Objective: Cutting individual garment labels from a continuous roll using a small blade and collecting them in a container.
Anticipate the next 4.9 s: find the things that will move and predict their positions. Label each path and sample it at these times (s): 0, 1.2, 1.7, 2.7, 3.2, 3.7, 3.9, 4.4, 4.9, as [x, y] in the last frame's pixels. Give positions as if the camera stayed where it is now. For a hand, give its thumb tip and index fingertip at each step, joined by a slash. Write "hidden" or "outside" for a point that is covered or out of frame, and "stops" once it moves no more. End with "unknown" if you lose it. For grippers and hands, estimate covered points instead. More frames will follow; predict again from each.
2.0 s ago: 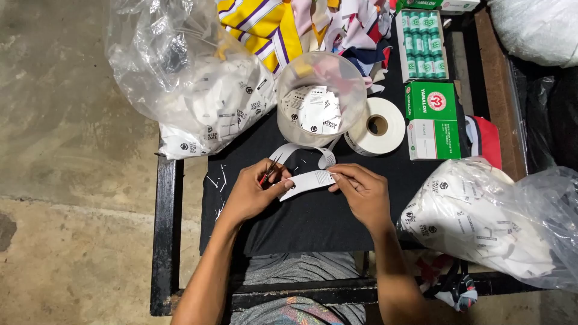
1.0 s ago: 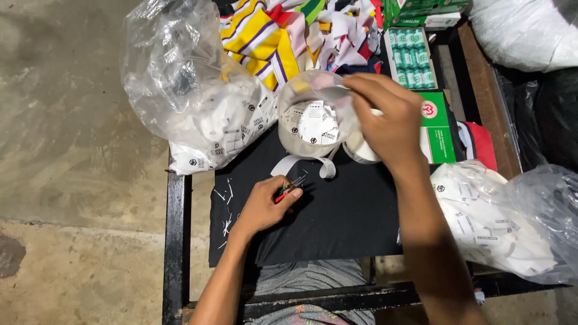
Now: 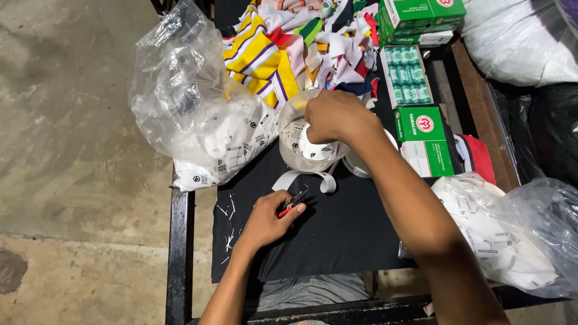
red and green thread snips: [291, 205] [314, 214] [350, 208] [335, 223] [340, 197] [342, 199] [341, 201] stops
white printed label strip of the roll: [290, 176] [290, 176] [290, 176] [303, 190] [308, 192] stops
left hand: [304, 205]/[289, 211] [323, 218]/[316, 207] [314, 196]/[310, 193] [308, 203]/[306, 181] [310, 209]/[314, 184] stops
right hand: [316, 133]/[313, 130] [320, 208]/[319, 212] [349, 192]/[346, 191] [314, 228]/[313, 211] [331, 197]/[322, 188] [328, 206]/[323, 197] [327, 207]/[322, 201] [326, 205]/[320, 203] [325, 206]/[320, 207]

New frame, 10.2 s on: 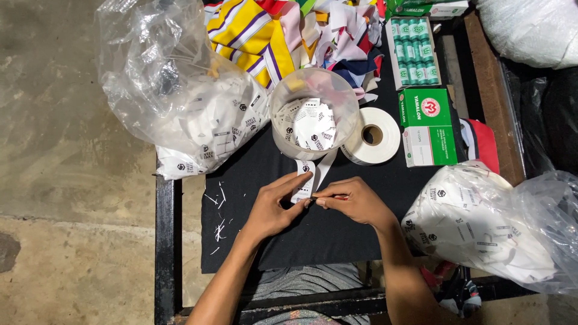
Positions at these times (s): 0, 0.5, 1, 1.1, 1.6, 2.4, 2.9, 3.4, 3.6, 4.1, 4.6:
red and green thread snips: [334, 197] [334, 197] [338, 195] [338, 196] [347, 190] [343, 196] [339, 195] hidden hidden hidden hidden
white printed label strip of the roll: [304, 181] [305, 180] [303, 182] [300, 178] [305, 180] [311, 197] [313, 198] [315, 208] [312, 204] [305, 199] [305, 202]
left hand: [306, 202]/[311, 174] [307, 202]/[312, 175] [304, 198]/[306, 178] [301, 196]/[301, 177] [285, 181]/[288, 171] [312, 206]/[317, 185] [316, 210]/[317, 212] [322, 212]/[323, 200] [316, 207]/[301, 190] [312, 207]/[314, 183] [310, 204]/[315, 192]
right hand: [319, 201]/[312, 200] [319, 202]/[314, 203] [327, 200]/[319, 190] [322, 206]/[315, 185] [326, 192]/[327, 191] [331, 184]/[324, 184] [326, 178]/[319, 179] [329, 176]/[320, 169] [327, 179]/[319, 177] [338, 188]/[321, 184] [327, 197]/[316, 197]

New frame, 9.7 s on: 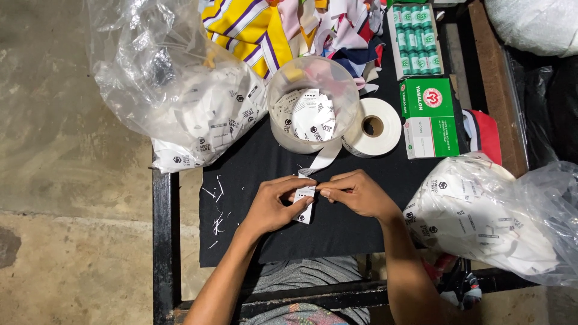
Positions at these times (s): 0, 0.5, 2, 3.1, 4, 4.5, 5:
red and green thread snips: hidden hidden hidden hidden [332, 185] [346, 177] [340, 184]
white printed label strip of the roll: [305, 195] [306, 195] [306, 194] [306, 196] [295, 193] [304, 172] [304, 173]
left hand: [310, 198]/[316, 184] [310, 199]/[316, 184] [311, 198]/[317, 184] [306, 206]/[306, 187] [288, 188]/[288, 168] [267, 165]/[275, 151] [303, 188]/[297, 162]
right hand: [323, 191]/[312, 187] [324, 191]/[312, 187] [324, 192]/[311, 187] [315, 192]/[310, 178] [314, 191]/[310, 188] [323, 181]/[320, 177] [317, 185]/[317, 182]

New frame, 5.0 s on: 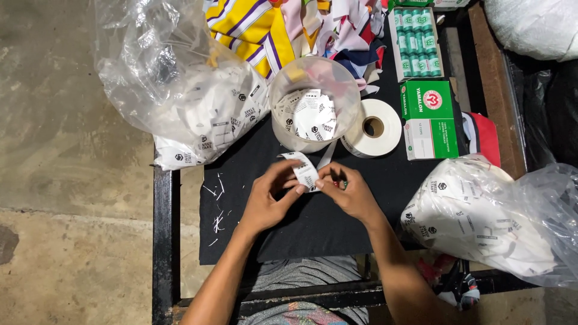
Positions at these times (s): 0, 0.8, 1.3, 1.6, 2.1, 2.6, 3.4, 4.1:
left hand: [303, 187]/[298, 161] [305, 185]/[306, 168] [305, 187]/[311, 171] stops

